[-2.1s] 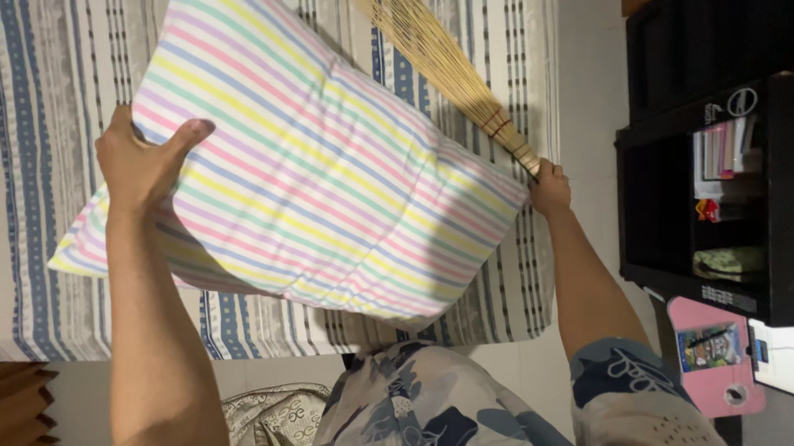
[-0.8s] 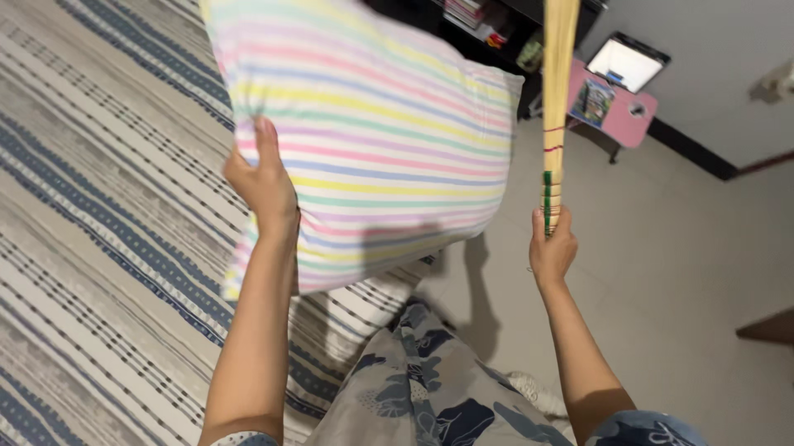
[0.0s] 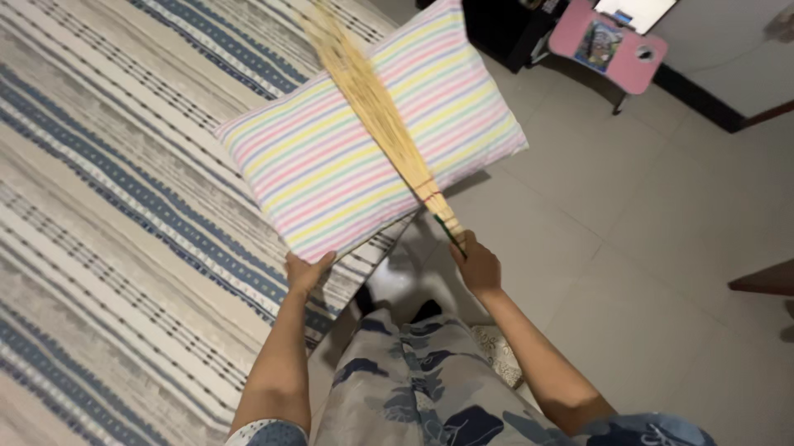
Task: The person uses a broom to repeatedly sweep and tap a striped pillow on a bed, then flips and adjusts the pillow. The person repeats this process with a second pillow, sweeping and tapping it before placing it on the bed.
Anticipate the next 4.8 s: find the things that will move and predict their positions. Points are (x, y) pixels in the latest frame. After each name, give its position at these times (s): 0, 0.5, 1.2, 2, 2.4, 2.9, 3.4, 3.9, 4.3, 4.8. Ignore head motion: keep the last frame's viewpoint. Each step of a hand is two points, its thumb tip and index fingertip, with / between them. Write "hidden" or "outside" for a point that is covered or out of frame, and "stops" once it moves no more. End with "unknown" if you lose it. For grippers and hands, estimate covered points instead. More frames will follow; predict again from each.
straw hand broom: (388, 134) (345, 112) (559, 168) (530, 194) (583, 124) (501, 167) (612, 123) (434, 149) (598, 134) (361, 179)
left hand: (332, 255)/(297, 250) (312, 250)/(307, 246) (303, 252)/(299, 248) (316, 258)/(308, 260) (313, 263)/(306, 262) (315, 274)/(307, 265) stops
right hand: (450, 244)/(464, 236) (431, 250)/(450, 227) (513, 257)/(531, 262) (510, 269)/(530, 269) (511, 237)/(542, 229) (488, 271)/(509, 265) (502, 230)/(538, 222) (465, 274)/(488, 255) (520, 250)/(555, 245) (426, 289)/(440, 259)

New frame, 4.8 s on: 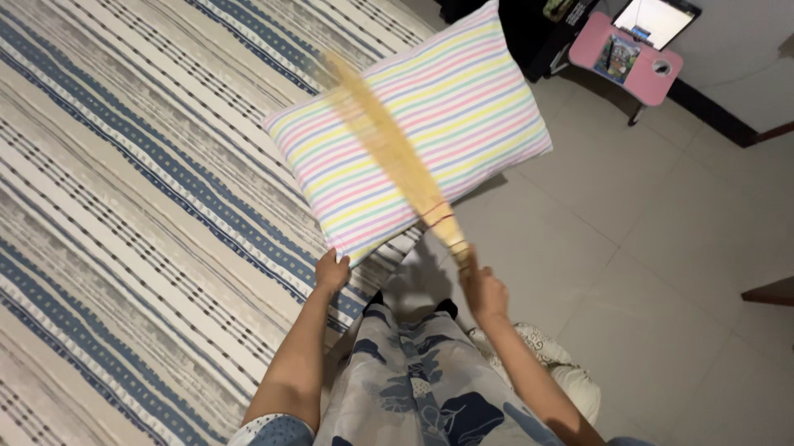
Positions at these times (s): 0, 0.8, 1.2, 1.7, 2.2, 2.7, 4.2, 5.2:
pastel striped pillow: (409, 133) (415, 128) (415, 125) (413, 129) (414, 141) (406, 148) (460, 57) (381, 165)
straw hand broom: (403, 167) (366, 161) (585, 184) (458, 146) (592, 174) (497, 121) (607, 186) (484, 114)
left hand: (347, 256)/(341, 255) (375, 229)/(368, 232) (399, 243)/(392, 245) (392, 241)/(387, 239) (357, 261)/(351, 264) (355, 246)/(339, 255) (473, 40)/(483, 43) (274, 135)/(267, 134)
right hand: (461, 275)/(476, 246) (460, 256)/(471, 229) (577, 262)/(596, 256) (495, 267)/(516, 243) (565, 256)/(578, 260) (514, 236)/(539, 218) (528, 252)/(523, 254) (448, 218)/(459, 220)

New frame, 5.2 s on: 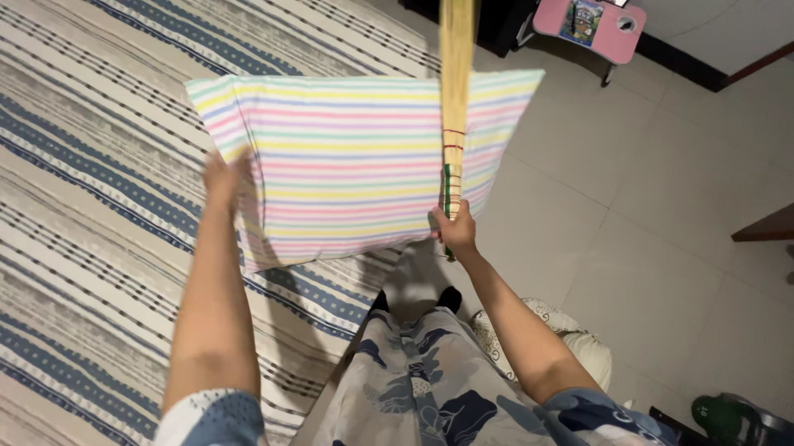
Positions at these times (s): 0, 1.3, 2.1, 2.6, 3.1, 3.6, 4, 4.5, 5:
pastel striped pillow: (360, 167) (358, 148) (360, 145) (363, 150) (366, 156) (367, 158) (366, 158) (360, 158) (365, 147)
straw hand broom: (455, 99) (541, 168) (541, 187) (422, 154) (546, 153) (330, 181) (565, 214) (478, 149) (589, 184)
left hand: (246, 154)/(238, 153) (240, 208)/(238, 211) (254, 186)/(257, 195) (266, 187)/(274, 196) (263, 215)/(268, 218) (249, 236)/(253, 236) (261, 243)/(263, 245) (261, 257)/(262, 264) (238, 213)/(241, 225)
right hand: (435, 210)/(446, 209) (516, 230)/(534, 246) (523, 244)/(533, 261) (473, 256)/(486, 257) (535, 228)/(549, 241) (436, 261)/(452, 250) (538, 262)/(550, 280) (500, 268)/(511, 267) (572, 253)/(577, 271)

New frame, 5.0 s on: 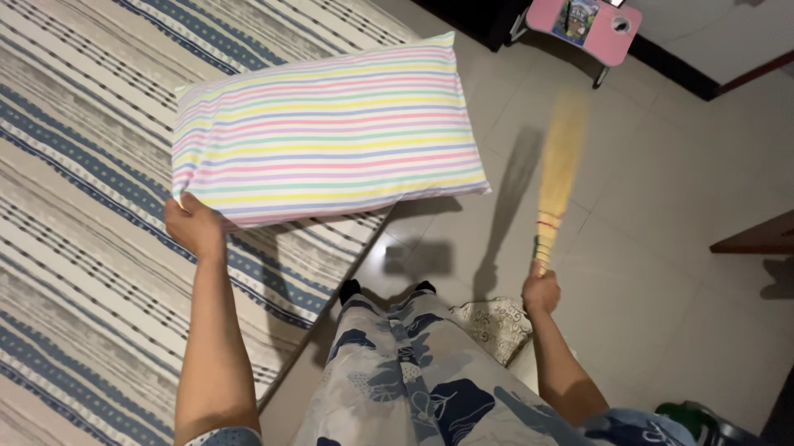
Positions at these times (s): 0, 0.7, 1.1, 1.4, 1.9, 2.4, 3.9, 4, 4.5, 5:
pastel striped pillow: (325, 134) (333, 151) (337, 155) (346, 155) (348, 156) (328, 153) (327, 141) (325, 132) (199, 40) hidden
straw hand broom: (556, 186) (512, 148) (446, 13) (304, 44) outside (405, 103) (316, 17) (321, 14) (525, 61) (384, 200)
left hand: (185, 195)/(189, 207) (209, 237)/(208, 247) (214, 201)/(208, 213) (225, 165)/(212, 185) (220, 156)/(220, 159) (183, 139)/(182, 132) (211, 135)/(207, 144) (222, 117)/(220, 129) outside unknown
right hand: (533, 255)/(538, 273) (510, 227)/(523, 240) (473, 132)/(489, 130) (417, 142)/(431, 129) (527, 107)/(546, 115) (458, 187)/(477, 184) (362, 48)/(383, 53) (374, 58)/(397, 57) (509, 88)/(526, 89) (372, 193)/(373, 186)

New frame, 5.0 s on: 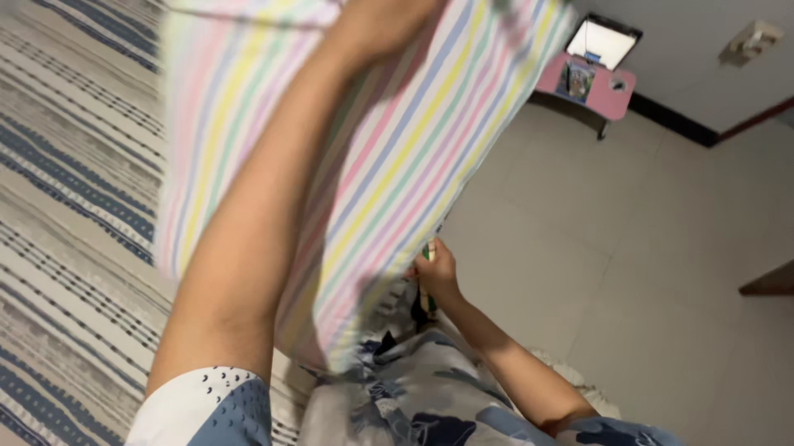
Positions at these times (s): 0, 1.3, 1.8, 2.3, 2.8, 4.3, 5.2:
pastel striped pillow: hidden (394, 175) (390, 185) (390, 186) (390, 194) (381, 201) (385, 188)
straw hand broom: (429, 258) (573, 277) (456, 208) (639, 238) (553, 327) (430, 178) (338, 209)
right hand: (418, 251)/(418, 245) (549, 312)/(560, 326) (485, 325)/(498, 329) (531, 316)/(518, 320) (524, 343)/(514, 363) (458, 285)/(476, 282) (420, 290)/(436, 278)

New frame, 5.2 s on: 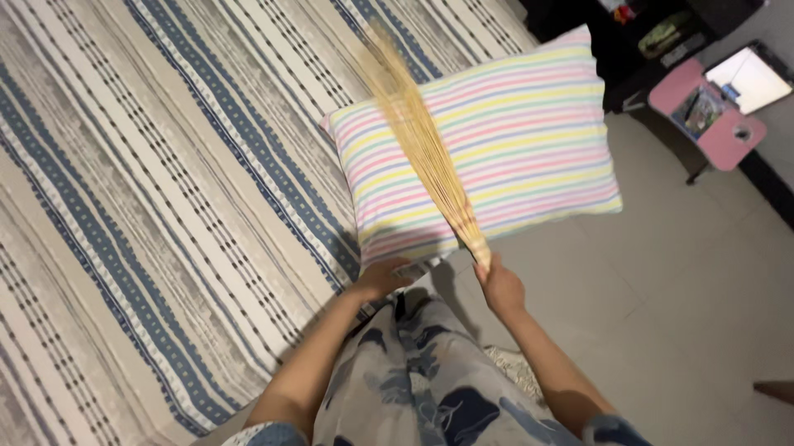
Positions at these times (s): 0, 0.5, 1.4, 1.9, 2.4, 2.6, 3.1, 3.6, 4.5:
pastel striped pillow: (478, 151) (467, 152) (466, 174) (468, 159) (505, 167) (534, 104) (476, 137) (474, 144) (464, 146)
straw hand broom: (428, 155) (464, 149) outside (413, 22) stops
left hand: (410, 284)/(406, 261) (367, 237)/(355, 233) (343, 130)/(321, 153) (346, 119)/(335, 138) (361, 111)/(353, 121) (331, 42)/(327, 44) (347, 210)/(341, 208) (349, 231)/(343, 236) (381, 223)/(392, 214)
right hand: (475, 263)/(493, 258) (506, 272)/(522, 275) (505, 35)/(517, 17) (535, 59)/(564, 48) (659, 58)/(687, 62) (783, 9)/(761, 28) (651, 193)/(647, 194) (603, 213)/(613, 211) (466, 74)/(487, 80)

